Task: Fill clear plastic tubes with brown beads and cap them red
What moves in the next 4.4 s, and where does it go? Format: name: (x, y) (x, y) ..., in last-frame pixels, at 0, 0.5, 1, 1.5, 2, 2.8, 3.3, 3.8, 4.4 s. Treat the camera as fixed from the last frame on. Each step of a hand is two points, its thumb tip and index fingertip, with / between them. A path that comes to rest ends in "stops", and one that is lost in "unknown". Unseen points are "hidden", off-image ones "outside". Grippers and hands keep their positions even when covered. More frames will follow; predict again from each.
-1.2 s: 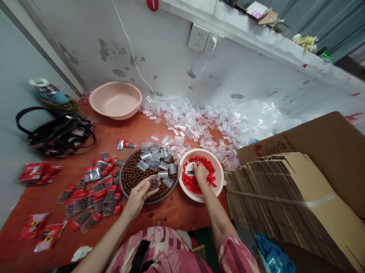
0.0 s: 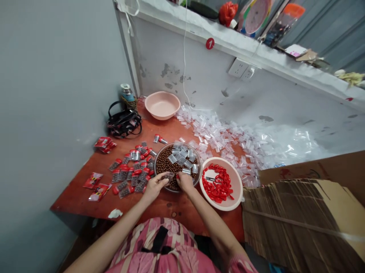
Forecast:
clear plastic tube: (170, 177) (175, 176) (179, 176) (180, 178) (184, 182) (187, 178) (180, 183) hidden hidden
red plastic cap: (177, 176) (185, 172) (192, 173) (184, 175) (188, 180) (191, 176) (182, 178) hidden hidden
left hand: (169, 179)/(170, 173) (173, 178)/(175, 173) (176, 178)/(179, 173) (179, 179)/(182, 174) (183, 183)/(187, 179) (184, 179)/(187, 175) (178, 181)/(179, 176) (149, 166)/(147, 160) (155, 185)/(157, 181)
right hand: (179, 177)/(178, 177) (181, 173)/(180, 170) (194, 169)/(187, 169) (186, 179)/(182, 171) (190, 184)/(185, 180) (194, 176)/(187, 175) (186, 175)/(179, 177) (189, 165)/(189, 162) (177, 177)/(176, 176)

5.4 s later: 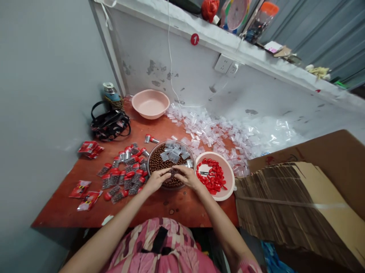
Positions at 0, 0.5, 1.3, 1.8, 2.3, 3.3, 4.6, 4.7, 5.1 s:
clear plastic tube: (173, 173) (166, 175) (177, 178) (188, 174) (181, 177) (183, 184) (163, 174) (149, 167) hidden
red plastic cap: hidden hidden hidden (200, 166) (186, 174) (186, 182) (163, 170) (151, 162) hidden
left hand: (170, 174)/(173, 168) (166, 174)/(167, 171) (177, 178)/(176, 174) (187, 175)/(188, 171) (180, 178)/(182, 174) (184, 184)/(187, 182) (159, 172)/(161, 167) (149, 166)/(149, 161) (145, 171)/(147, 167)
right hand: (177, 175)/(173, 167) (181, 176)/(181, 170) (214, 165)/(211, 162) (201, 170)/(199, 165) (189, 178)/(186, 172) (190, 188)/(183, 180) (168, 170)/(166, 167) (164, 164)/(167, 159) (163, 159)/(165, 155)

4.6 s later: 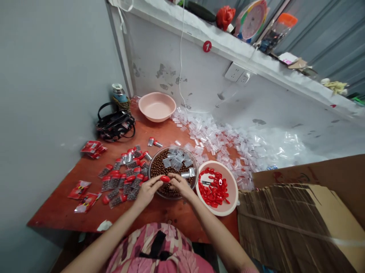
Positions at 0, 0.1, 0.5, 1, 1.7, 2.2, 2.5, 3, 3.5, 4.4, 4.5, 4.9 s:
clear plastic tube: (164, 184) (151, 175) hidden hidden hidden hidden hidden hidden hidden hidden hidden hidden
red plastic cap: (165, 179) (154, 170) hidden hidden hidden hidden hidden hidden hidden hidden hidden hidden
clear plastic tube: hidden hidden (170, 158) (171, 165) (172, 177) (175, 181) (168, 178) (179, 182) (184, 184) (173, 176) (171, 173) (175, 176)
red plastic cap: hidden hidden hidden hidden hidden hidden hidden hidden (213, 177) (182, 174) (184, 174) (179, 173)
left hand: (161, 181)/(164, 176) (151, 174)/(152, 168) (147, 179)/(149, 174) (150, 186)/(153, 181) (168, 179)/(170, 172) (173, 182)/(174, 176) (168, 180)/(167, 174) (178, 180)/(178, 178) (184, 181)/(185, 178) (170, 177)/(173, 172) (168, 175)/(171, 171) (174, 178)/(177, 173)
right hand: (171, 180)/(168, 176) (167, 173)/(169, 167) (165, 166)/(167, 162) (172, 181)/(170, 178) (172, 184)/(172, 174) (178, 185)/(177, 179) (179, 183)/(179, 178) (217, 185)/(214, 182) (213, 180)/(210, 175) (184, 180)/(180, 174) (183, 178)/(180, 170) (179, 178)/(178, 170)

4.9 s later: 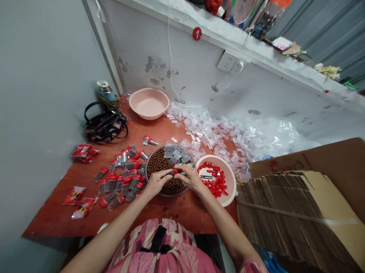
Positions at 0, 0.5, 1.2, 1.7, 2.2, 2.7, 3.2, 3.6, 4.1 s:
clear plastic tube: (172, 174) (172, 179) (177, 185) (174, 185) hidden hidden hidden hidden hidden
red plastic cap: (175, 171) (174, 176) (180, 179) (176, 179) (147, 161) hidden hidden hidden hidden
left hand: (171, 176)/(174, 171) (171, 179)/(174, 174) (174, 183)/(178, 178) (171, 182)/(173, 176) (147, 169)/(144, 161) (165, 179)/(164, 173) (169, 181)/(169, 180) (157, 187)/(156, 184) (157, 186)/(157, 179)
right hand: (175, 176)/(174, 168) (174, 181)/(172, 173) (184, 180)/(177, 179) (181, 178)/(174, 179) (205, 169)/(202, 170) (183, 170)/(181, 169) (173, 183)/(171, 172) (171, 173)/(169, 175) (165, 184)/(164, 173)

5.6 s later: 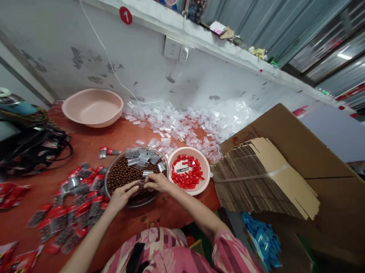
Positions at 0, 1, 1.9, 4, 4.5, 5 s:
clear plastic tube: (141, 184) (149, 185) (141, 189) (131, 203) (122, 204) hidden
red plastic cap: hidden hidden (138, 183) (130, 193) (119, 195) hidden
left hand: (138, 188)/(139, 182) (149, 187)/(149, 181) (139, 194)/(142, 185) unknown
right hand: (145, 187)/(145, 184) (192, 164)/(195, 164) (144, 190)/(142, 184) (137, 197)/(129, 187) (123, 220)/(125, 190) (173, 171)/(172, 168)

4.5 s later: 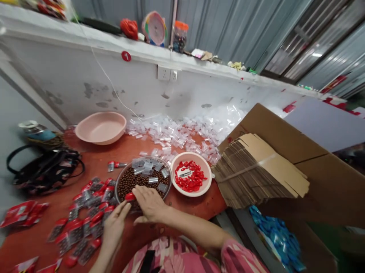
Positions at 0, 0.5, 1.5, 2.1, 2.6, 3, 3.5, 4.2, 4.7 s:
clear plastic tube: hidden hidden (144, 186) (147, 186) (145, 187) (139, 187) (151, 189) (162, 185) (155, 190)
red plastic cap: hidden hidden hidden hidden hidden hidden hidden (168, 176) (158, 188)
right hand: (135, 218)/(135, 191) (176, 175)/(175, 172) (143, 192)/(140, 184) (151, 189)/(146, 181) (148, 192)/(146, 187) (159, 183)/(157, 176) (193, 168)/(192, 167) (170, 178)/(167, 174) (161, 192)/(157, 189)

